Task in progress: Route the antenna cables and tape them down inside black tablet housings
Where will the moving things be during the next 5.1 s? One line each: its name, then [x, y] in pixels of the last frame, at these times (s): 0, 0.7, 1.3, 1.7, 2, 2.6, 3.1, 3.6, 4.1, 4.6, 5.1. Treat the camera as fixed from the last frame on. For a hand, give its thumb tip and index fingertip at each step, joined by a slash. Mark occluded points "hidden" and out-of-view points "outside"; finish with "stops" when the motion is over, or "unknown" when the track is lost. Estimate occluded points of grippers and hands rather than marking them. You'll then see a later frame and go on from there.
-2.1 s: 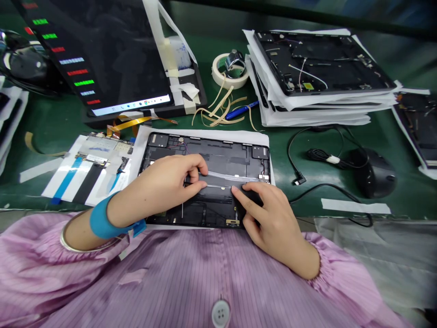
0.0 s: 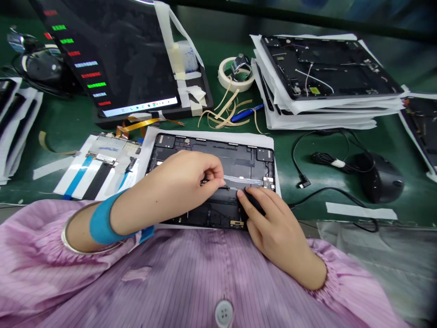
black flat ribbon cable: [229, 188] [236, 190] [230, 186] [223, 186] [222, 187] [221, 188] [221, 188] stops
left hand: [219, 179]/[216, 187] [229, 178]/[226, 183] [219, 174]/[216, 178] [207, 181]/[205, 185] [207, 184]/[204, 188] [207, 185]/[204, 189] [207, 186]/[203, 191] [206, 185]/[202, 191] [206, 183]/[204, 188] [201, 180]/[197, 187] [205, 181]/[195, 186]
right hand: [250, 212]/[239, 193] [250, 214]/[240, 199] [249, 214]/[240, 199] [250, 212]/[238, 194] [251, 211]/[238, 192] [249, 209]/[236, 190] [249, 209]/[234, 189] [247, 210]/[231, 189] stops

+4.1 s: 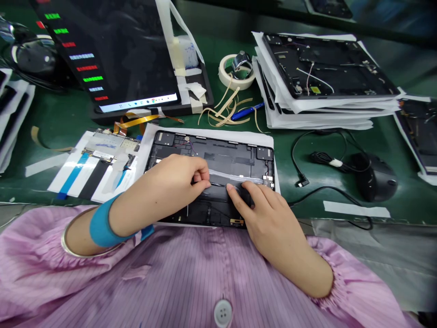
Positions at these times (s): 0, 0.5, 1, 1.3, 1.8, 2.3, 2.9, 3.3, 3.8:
black flat ribbon cable: [218, 185] [215, 184] [218, 184] [217, 185] [216, 184] [214, 184] [210, 184] [204, 182] [199, 181]
left hand: [206, 181]/[205, 186] [202, 178]/[197, 185] [205, 179]/[196, 184] [204, 181]/[192, 186] [202, 182]/[192, 187] [202, 182]/[192, 188] [202, 181]/[191, 187] [195, 177]/[179, 186] [186, 177]/[173, 186]
right hand: [250, 207]/[230, 187] [249, 207]/[229, 188] [249, 207]/[229, 187] [250, 208]/[229, 187] [249, 207]/[227, 187] [247, 203]/[224, 185] [239, 202]/[216, 184] [238, 202]/[214, 183] [232, 197]/[204, 181]

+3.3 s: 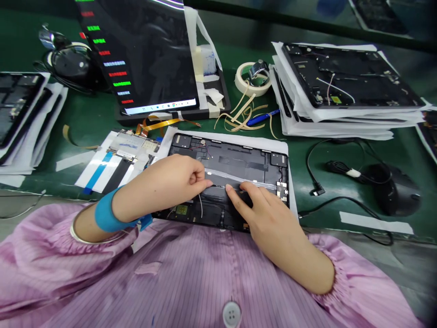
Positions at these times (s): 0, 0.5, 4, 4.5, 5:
black tablet housing: [348, 77] [348, 77] [398, 63] outside [321, 171]
white protective sheet: [333, 112] [333, 112] [383, 108] [423, 76] [289, 244]
left hand: [211, 181]/[195, 189] [203, 181]/[190, 189] [207, 109]/[227, 117] outside [214, 170]/[239, 133]
right hand: [252, 208]/[229, 188] [247, 202]/[219, 185] [350, 103]/[336, 113] [319, 121]/[337, 93] outside/[397, 137]

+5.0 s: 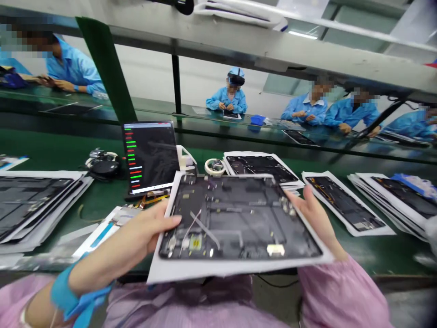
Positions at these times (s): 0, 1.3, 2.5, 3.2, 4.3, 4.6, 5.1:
black tablet housing: [236, 217] [196, 247] stops
white protective sheet: [229, 268] [200, 206] stops
black flat ribbon cable: [249, 204] [240, 230] [233, 242] [259, 270] [213, 245] [213, 242] [213, 238]
beige adhesive backing strip: hidden hidden [231, 239] [208, 182] hidden hidden hidden
left hand: [181, 218]/[193, 202] [237, 231]/[233, 239] [227, 231]/[231, 239] [206, 178]/[205, 183] [199, 233]/[197, 228] [198, 228]/[195, 225] [197, 226]/[195, 224]
right hand: [273, 202]/[265, 197] [238, 222]/[242, 225] [238, 244]/[233, 250] [282, 282]/[287, 301] [238, 257]/[233, 238] [233, 261]/[229, 245] [207, 295]/[189, 292]

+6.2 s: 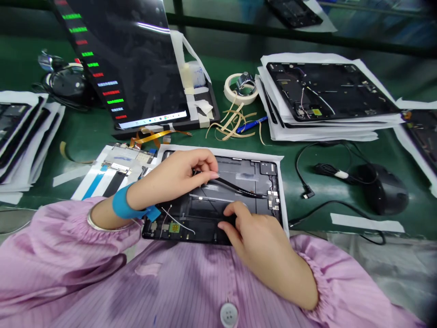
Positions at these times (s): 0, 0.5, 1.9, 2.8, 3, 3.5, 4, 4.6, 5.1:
black flat ribbon cable: [238, 190] [239, 189] [228, 199] [229, 199] [229, 199] [230, 198] [227, 195] [219, 190] [218, 190]
thin black antenna wire: [217, 221] [192, 259] hidden hidden hidden hidden hidden hidden hidden
left hand: [219, 174]/[216, 175] [218, 177]/[215, 176] [212, 186]/[210, 181] [210, 186]/[210, 181] [208, 186]/[210, 181] [209, 184]/[210, 180] [209, 184]/[211, 180] [197, 179]/[200, 173] [194, 179]/[200, 173]
right hand: [226, 221]/[227, 215] [222, 263]/[216, 264] [264, 211]/[251, 195] [265, 210]/[251, 196] [265, 210]/[250, 196] [264, 209]/[250, 195] [240, 219]/[235, 194] [224, 213]/[219, 190] [213, 208]/[207, 186]

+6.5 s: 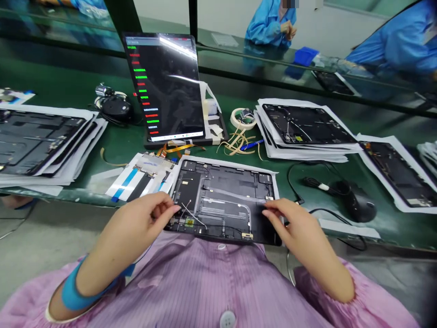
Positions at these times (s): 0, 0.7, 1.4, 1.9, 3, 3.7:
L-shaped flex cable: [246, 209] [210, 198] [229, 192] [273, 213] [255, 220] [275, 259]
beige adhesive backing strip: hidden hidden hidden hidden [262, 214] [250, 211]
left hand: [181, 206]/[173, 212] [204, 196]/[204, 192] [230, 181]/[231, 183] [277, 208]/[276, 212] [259, 220]/[265, 230] [229, 184]/[229, 190]
right hand: [266, 213]/[264, 210] [213, 203]/[217, 195] [233, 195]/[231, 199] [292, 219]/[284, 219] [265, 223]/[259, 224] [337, 303]/[338, 310]

